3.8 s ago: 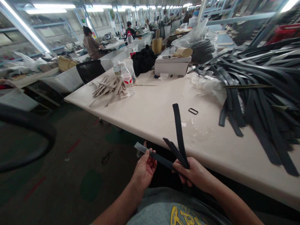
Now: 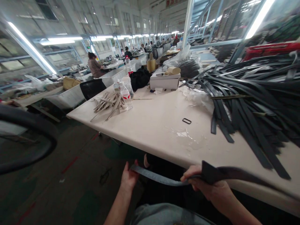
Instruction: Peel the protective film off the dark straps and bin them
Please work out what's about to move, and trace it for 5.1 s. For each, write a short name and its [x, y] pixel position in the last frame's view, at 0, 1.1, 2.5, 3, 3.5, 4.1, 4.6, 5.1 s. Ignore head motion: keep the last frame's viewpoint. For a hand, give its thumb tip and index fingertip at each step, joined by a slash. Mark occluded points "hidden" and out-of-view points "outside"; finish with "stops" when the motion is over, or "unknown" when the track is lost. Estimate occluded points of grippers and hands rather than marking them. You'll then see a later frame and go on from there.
bunch of dark straps: [202, 176] [279, 169] hidden hidden hidden [235, 193] [262, 195] outside
clear plastic film strip: [152, 176] [234, 198] hidden hidden hidden hidden hidden hidden
left hand: [131, 162]/[134, 158] [215, 190]/[210, 174] [218, 202]/[214, 189] unknown
right hand: [187, 178]/[185, 179] [267, 167]/[242, 159] unknown

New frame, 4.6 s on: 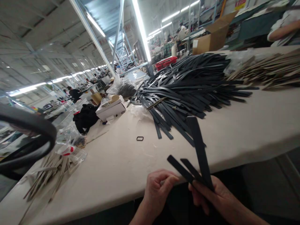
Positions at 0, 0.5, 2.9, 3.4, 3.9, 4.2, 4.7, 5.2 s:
bunch of dark straps: [199, 176] [210, 138] [178, 155] [127, 183] [142, 166] [142, 168] [140, 174] [157, 180]
clear plastic film strip: hidden hidden [98, 179] [116, 188] [123, 169] [95, 199] [107, 201] [115, 186]
clear plastic film strip: hidden hidden [108, 153] [104, 161] [106, 163] [101, 167] stops
left hand: [174, 176]/[179, 183] [148, 148]/[148, 148] [102, 185]/[95, 176] [116, 179]/[111, 170] [109, 178]/[103, 168] [113, 181]/[116, 178] [133, 179]/[138, 178] [123, 172]/[127, 173]
right hand: [192, 180]/[191, 193] [201, 136]/[196, 141] [171, 160]/[173, 170] [120, 192]/[124, 197] [134, 172]/[136, 178] [135, 174]/[136, 179] [135, 181]/[136, 186] [148, 187]/[155, 206]

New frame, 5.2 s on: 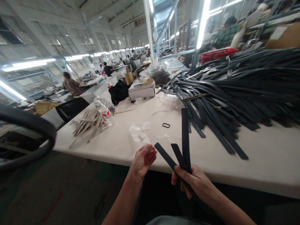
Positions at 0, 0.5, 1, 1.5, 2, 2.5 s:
bunch of dark straps: [182, 164] [174, 166] [170, 157] [181, 152] [201, 148] [182, 150]
clear plastic film strip: [141, 152] [147, 148] [140, 152] [144, 126] [158, 106] [150, 115]
clear plastic film strip: [139, 132] [139, 132] [139, 132] [139, 132] [132, 146] [126, 134]
left hand: [151, 145]/[151, 147] [152, 142]/[154, 144] [159, 145]/[161, 148] [160, 151]/[160, 150] [130, 124]/[127, 119] [153, 130]/[157, 133]
right hand: [174, 165]/[174, 182] [171, 170]/[172, 186] [167, 159]/[166, 172] [172, 151]/[170, 160] [187, 146]/[182, 153] [171, 148]/[167, 157]

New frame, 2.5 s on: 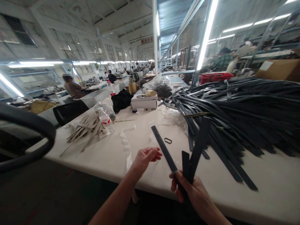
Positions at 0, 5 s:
bunch of dark straps: [187, 172] [224, 214]
clear plastic film strip: [154, 129] [168, 169]
left hand: [155, 145]/[159, 149] [155, 144]/[151, 138]

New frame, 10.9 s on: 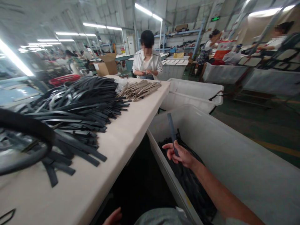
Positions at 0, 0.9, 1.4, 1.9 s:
bunch of dark straps: [175, 141] outside outside outside

